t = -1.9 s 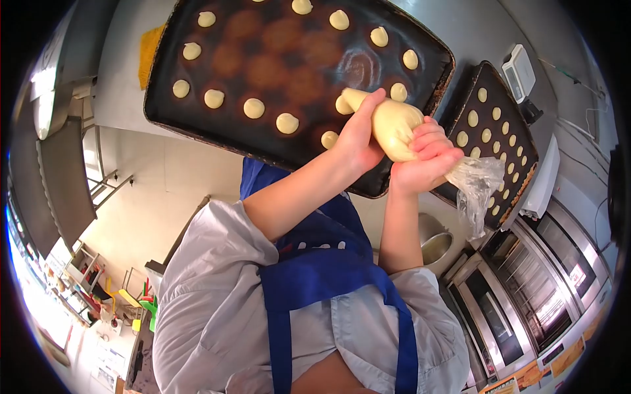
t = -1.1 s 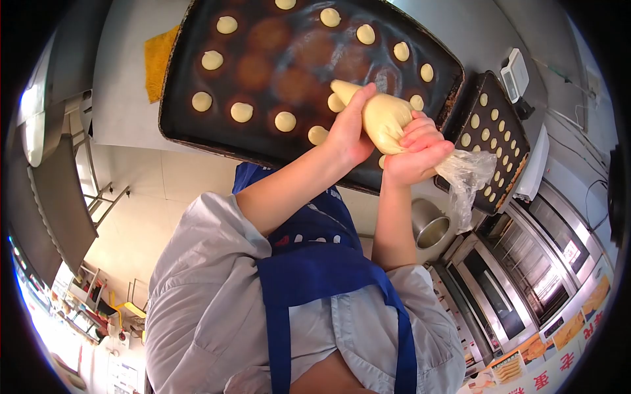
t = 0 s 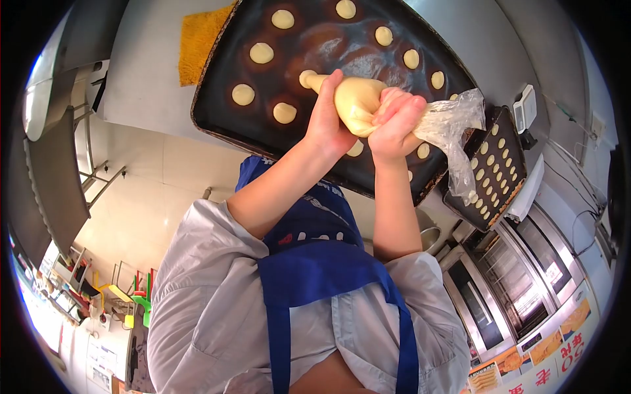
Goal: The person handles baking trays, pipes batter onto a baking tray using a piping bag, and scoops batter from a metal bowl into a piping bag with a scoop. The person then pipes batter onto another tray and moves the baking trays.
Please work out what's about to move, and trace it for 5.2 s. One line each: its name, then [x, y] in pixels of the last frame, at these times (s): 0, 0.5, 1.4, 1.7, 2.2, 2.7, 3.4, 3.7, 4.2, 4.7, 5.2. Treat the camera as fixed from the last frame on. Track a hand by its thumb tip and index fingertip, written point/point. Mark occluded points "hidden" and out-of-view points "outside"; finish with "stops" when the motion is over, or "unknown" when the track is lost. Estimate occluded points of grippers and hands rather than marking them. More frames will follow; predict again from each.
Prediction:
piping bag of batter: [359, 104] [390, 122] [459, 144] [458, 132] [450, 112] [420, 89] [382, 55] [387, 53] [397, 218] [315, 312] [301, 312]
left hand: [336, 69]/[372, 77] [360, 67]/[392, 82] [453, 114]/[464, 130] [449, 97]/[458, 109] [437, 81]/[452, 97] [406, 58]/[425, 72] [364, 26]/[388, 36] [370, 21]/[394, 33] [384, 252]/[426, 214] [363, 344]/[368, 338] [384, 324]/[380, 325]
right hand: [417, 94]/[392, 114] [449, 173]/[424, 111] [494, 158]/[475, 159] [503, 155]/[479, 152] [500, 130]/[473, 128] [478, 92]/[451, 102] [446, 43]/[418, 61] [456, 59]/[424, 61] [416, 216]/[413, 185] [320, 319]/[332, 311] [298, 317]/[310, 314]

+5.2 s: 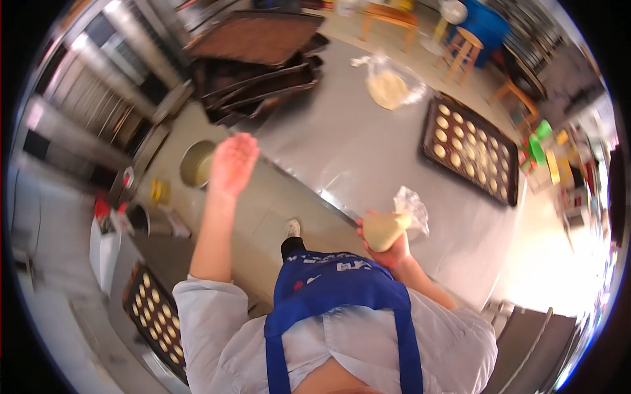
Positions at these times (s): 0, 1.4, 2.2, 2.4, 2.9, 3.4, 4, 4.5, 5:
piping bag of batter: [383, 230] [362, 179] [343, 356] [372, 363] [469, 320] [514, 300] [512, 330] [503, 337] [507, 328]
black baking tray with batter rounds: [289, 392] [289, 392] outside outside [353, 359] [380, 331] [425, 286] [434, 282] [436, 276]
left hand: [231, 137]/[239, 134] [234, 322]/[239, 316] outside/[318, 393] outside [373, 385]/[367, 378] [376, 373]/[374, 365] [401, 327]/[403, 322] [398, 336]/[389, 337] [365, 286]/[364, 286]
right hand: [391, 210]/[370, 208] [357, 165]/[335, 174] [333, 347]/[319, 360] [361, 354]/[346, 368] [471, 304]/[455, 317] [519, 288]/[508, 289] [517, 319]/[507, 318] [510, 327]/[503, 321] [514, 318]/[508, 309]

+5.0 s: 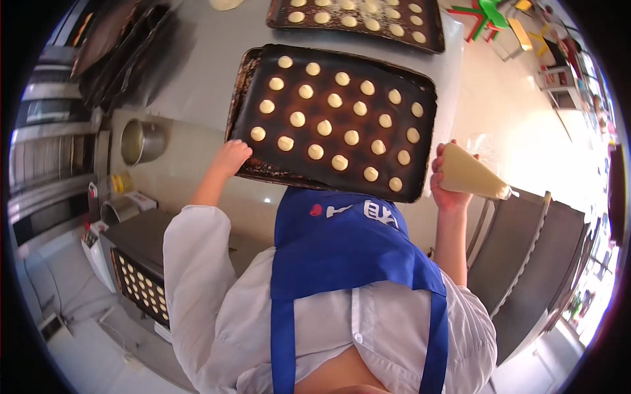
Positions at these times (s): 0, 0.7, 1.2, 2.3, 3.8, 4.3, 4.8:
piping bag of batter: [468, 173] [468, 212] [462, 238] [425, 117] [230, 192] [411, 235] [485, 227]
black baking tray with batter rounds: [337, 120] [342, 115] [341, 117] [255, 80] stops
black baking tray with batter rounds: [143, 288] [143, 288] [143, 288] [143, 288] [171, 297] [211, 258] [340, 151]
left hand: [247, 153]/[245, 153] [323, 91]/[322, 85] [333, 60]/[331, 56] [166, 253]/[168, 247] [220, 318]/[213, 310] [258, 327]/[248, 305] [296, 233]/[301, 208]
right hand: [476, 156]/[455, 138] [478, 198]/[466, 178] [472, 228]/[465, 208] [430, 95]/[407, 88] [219, 173]/[198, 188] [418, 207]/[377, 215] [495, 210]/[477, 202]

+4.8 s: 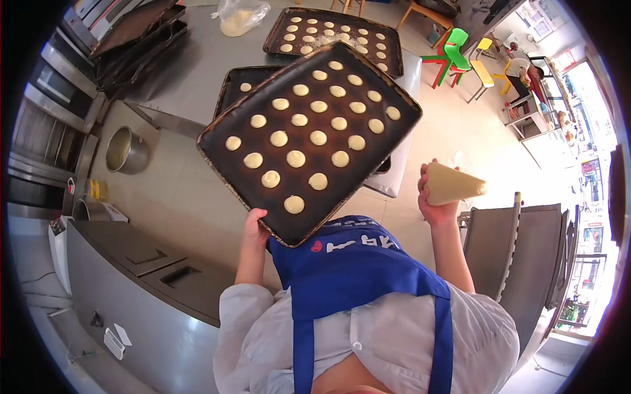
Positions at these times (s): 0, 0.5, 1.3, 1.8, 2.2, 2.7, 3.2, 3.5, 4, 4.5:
piping bag of batter: [451, 184] [438, 175] [255, 99] [216, 122] [222, 137] [305, 203] [419, 272] [417, 292] [403, 282] [318, 177]
empty brown baking tray: [133, 25] [133, 25] [133, 25] [137, 25] [140, 23] [175, 68] [266, 141] [294, 147] [306, 140] [306, 140]
left hand: [264, 209]/[271, 189] [242, 177]/[252, 178] [101, 65]/[117, 59] [140, 34]/[144, 35] [122, 46]/[127, 45] [132, 125]/[145, 120] [240, 209]/[247, 196] [287, 214]/[296, 207] [326, 219]/[327, 218] [312, 140]/[320, 149]
right hand: [456, 167]/[435, 158] [443, 161]/[425, 148] [259, 89]/[250, 78] [239, 111]/[227, 91] [242, 129]/[234, 108] [335, 192]/[315, 167] [435, 262]/[424, 245] [437, 285]/[430, 272] [422, 279]/[414, 263] [372, 201]/[338, 186]

